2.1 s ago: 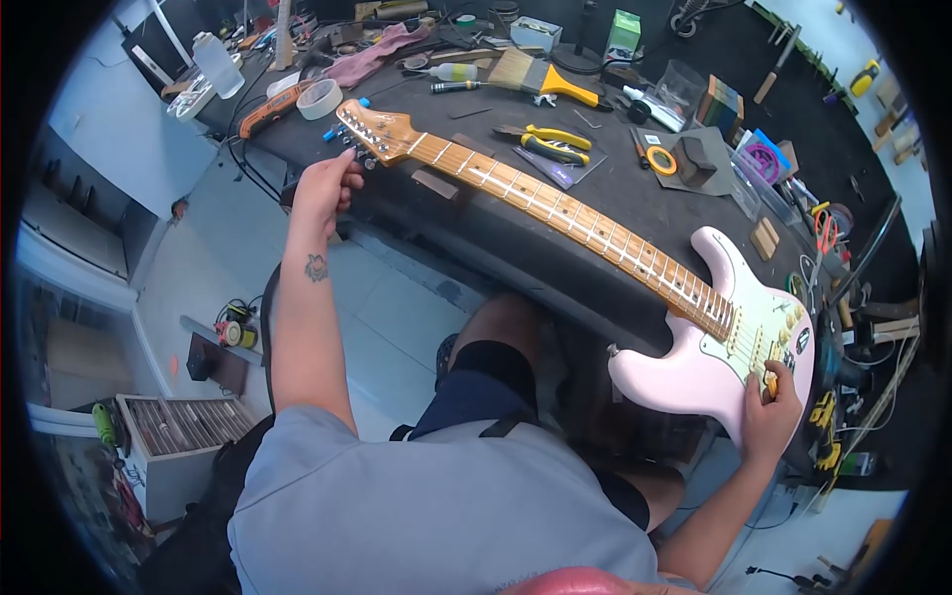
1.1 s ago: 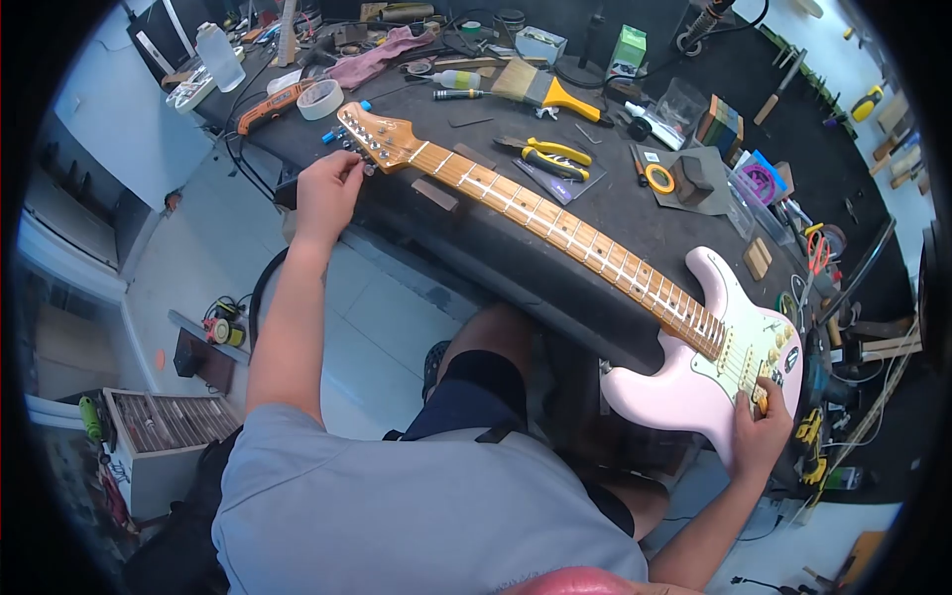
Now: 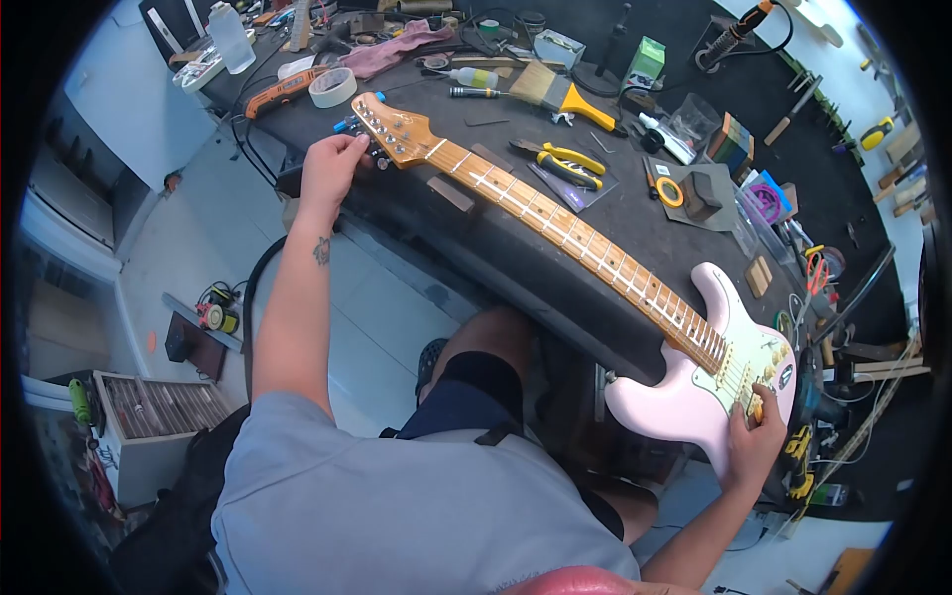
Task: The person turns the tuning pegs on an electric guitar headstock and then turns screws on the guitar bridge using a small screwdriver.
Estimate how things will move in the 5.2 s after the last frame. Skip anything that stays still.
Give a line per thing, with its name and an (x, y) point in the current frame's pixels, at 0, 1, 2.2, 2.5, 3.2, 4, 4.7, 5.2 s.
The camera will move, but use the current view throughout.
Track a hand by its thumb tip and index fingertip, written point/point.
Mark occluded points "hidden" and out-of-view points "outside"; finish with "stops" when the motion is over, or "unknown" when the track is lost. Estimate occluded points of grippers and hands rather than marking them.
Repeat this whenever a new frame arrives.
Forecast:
small yellow-handled screwdriver: (756, 405) (758, 407) (754, 402) (754, 406) (757, 406) (759, 408) (802, 481) (822, 454)
left hand: (366, 139)/(368, 151) (356, 126)/(356, 139) (355, 131)/(350, 130) (349, 132)/(350, 142) (351, 134)/(352, 133) (353, 131)/(348, 133) (689, 336)/(719, 319) (690, 341)/(715, 320)
right hand: (743, 408)/(754, 393) (743, 409)/(754, 396) (740, 405)/(752, 386) (740, 406)/(748, 391) (744, 407)/(754, 397) (745, 410)/(755, 396) (810, 483)/(813, 454) (829, 453)/(834, 438)

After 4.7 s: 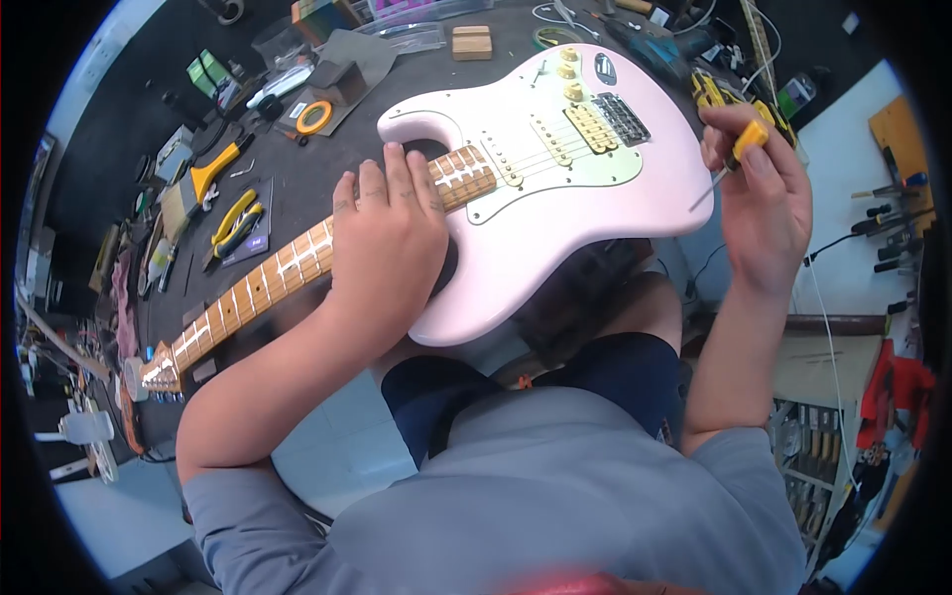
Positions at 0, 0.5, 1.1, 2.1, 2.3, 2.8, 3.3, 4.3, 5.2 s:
small yellow-handled screwdriver: (736, 156) (725, 90) hidden hidden hidden hidden (622, 79) (646, 71) (670, 70)
left hand: (405, 211)/(410, 156) (424, 204)/(420, 155) (410, 204)/(413, 155) (414, 198)/(420, 153) (412, 199)/(420, 152) (412, 197)/(419, 153) (410, 198)/(415, 154) stops
right hand: (752, 147)/(709, 108) (732, 80)/(717, 57) (653, 21)/(649, 6) (639, 40)/(638, 26) (634, 40)/(634, 27) (620, 47)/(621, 36) (623, 43)/(622, 44) (644, 62)/(668, 61) (676, 65)/(680, 57)

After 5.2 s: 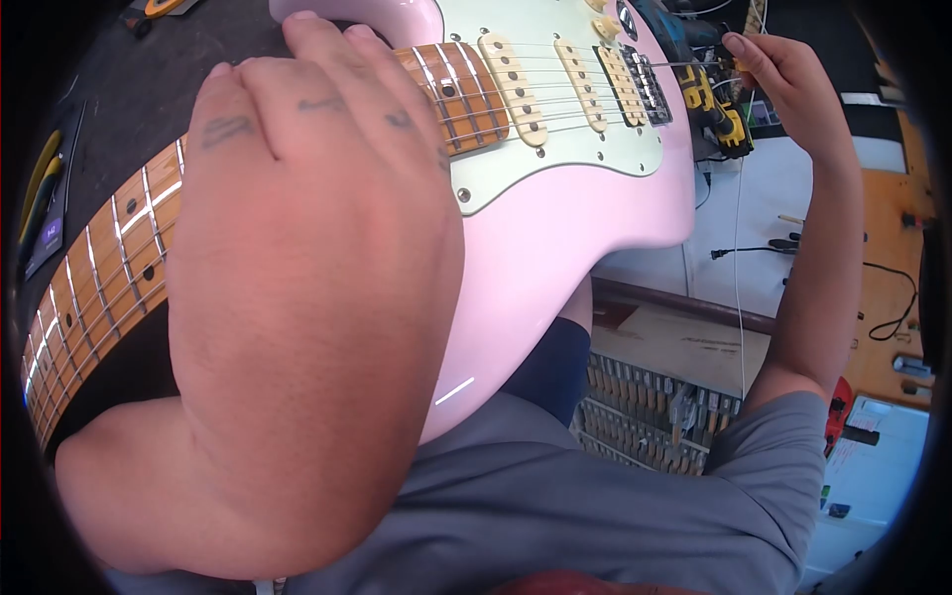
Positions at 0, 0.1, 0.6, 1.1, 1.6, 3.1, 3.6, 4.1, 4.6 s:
right hand: (734, 65)/(736, 59) (730, 64)/(733, 60) (728, 56)/(729, 62) (735, 70)/(735, 80) (749, 80)/(739, 76) (737, 77)/(739, 76) (746, 58)/(737, 74) stops

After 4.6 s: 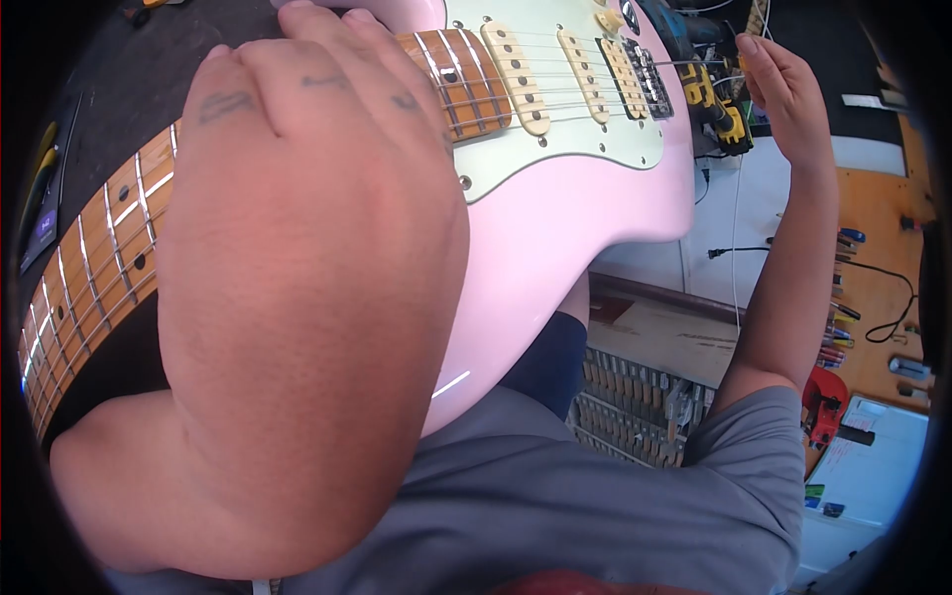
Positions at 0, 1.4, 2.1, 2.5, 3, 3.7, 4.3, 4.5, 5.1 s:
right hand: (749, 53)/(743, 65) (743, 44)/(735, 53) (745, 46)/(734, 52) (752, 51)/(730, 42) (759, 67)/(742, 46) (756, 62)/(743, 49) (748, 54)/(747, 61) (748, 52)/(744, 55) (749, 49)/(738, 38)

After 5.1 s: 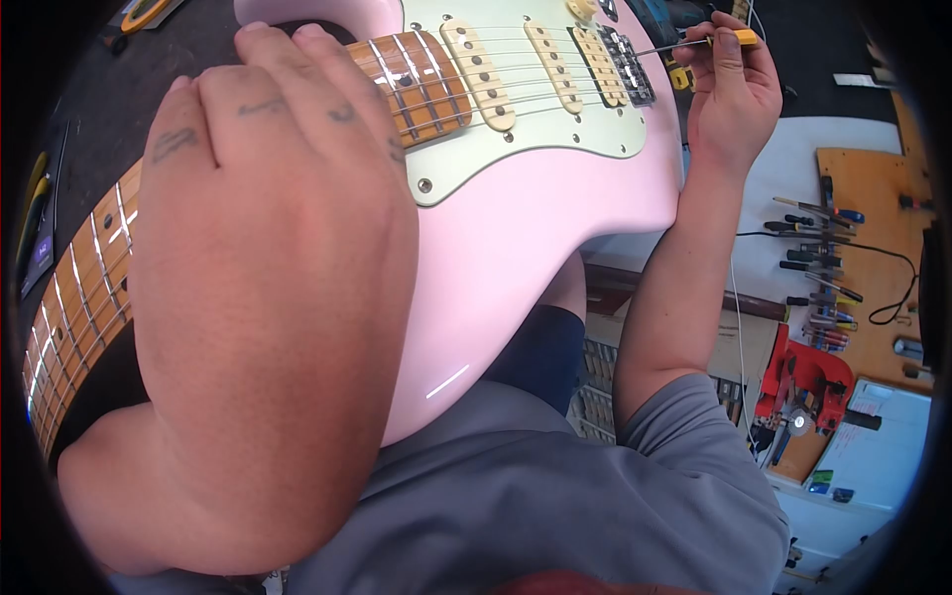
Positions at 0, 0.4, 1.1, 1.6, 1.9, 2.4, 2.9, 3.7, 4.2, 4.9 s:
left hand: (259, 154)/(297, 28) (263, 147)/(297, 29) (269, 145)/(294, 31) (267, 147)/(297, 32) (268, 141)/(294, 33) (272, 139)/(294, 33) (271, 147)/(292, 32) stops
right hand: (729, 27)/(717, 17) (715, 13)/(707, 8) outside/(720, 32) (710, 10)/(740, 42) (717, 21)/(737, 32) (717, 30)/(726, 37) (721, 21)/(723, 34) (732, 38)/(725, 44) (736, 32)/(730, 50) (729, 37)/(726, 48)

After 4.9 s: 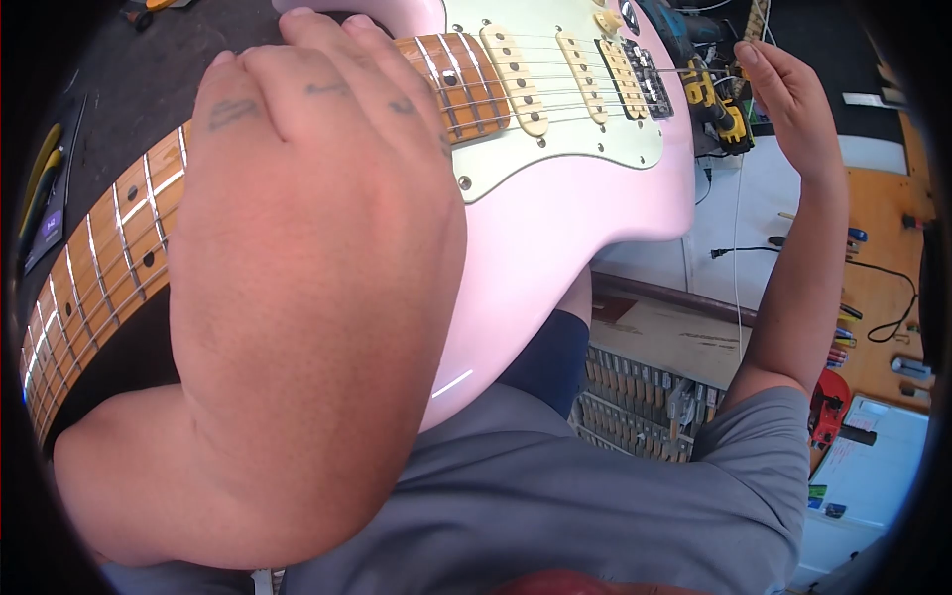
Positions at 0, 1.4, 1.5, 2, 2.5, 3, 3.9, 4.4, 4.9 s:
right hand: (746, 57)/(742, 67) (762, 62)/(762, 78) (758, 65)/(758, 79) (750, 65)/(751, 80) (753, 71)/(752, 85) (751, 87)/(755, 101) (754, 64)/(749, 70) (751, 65)/(747, 77) (748, 56)/(743, 70)

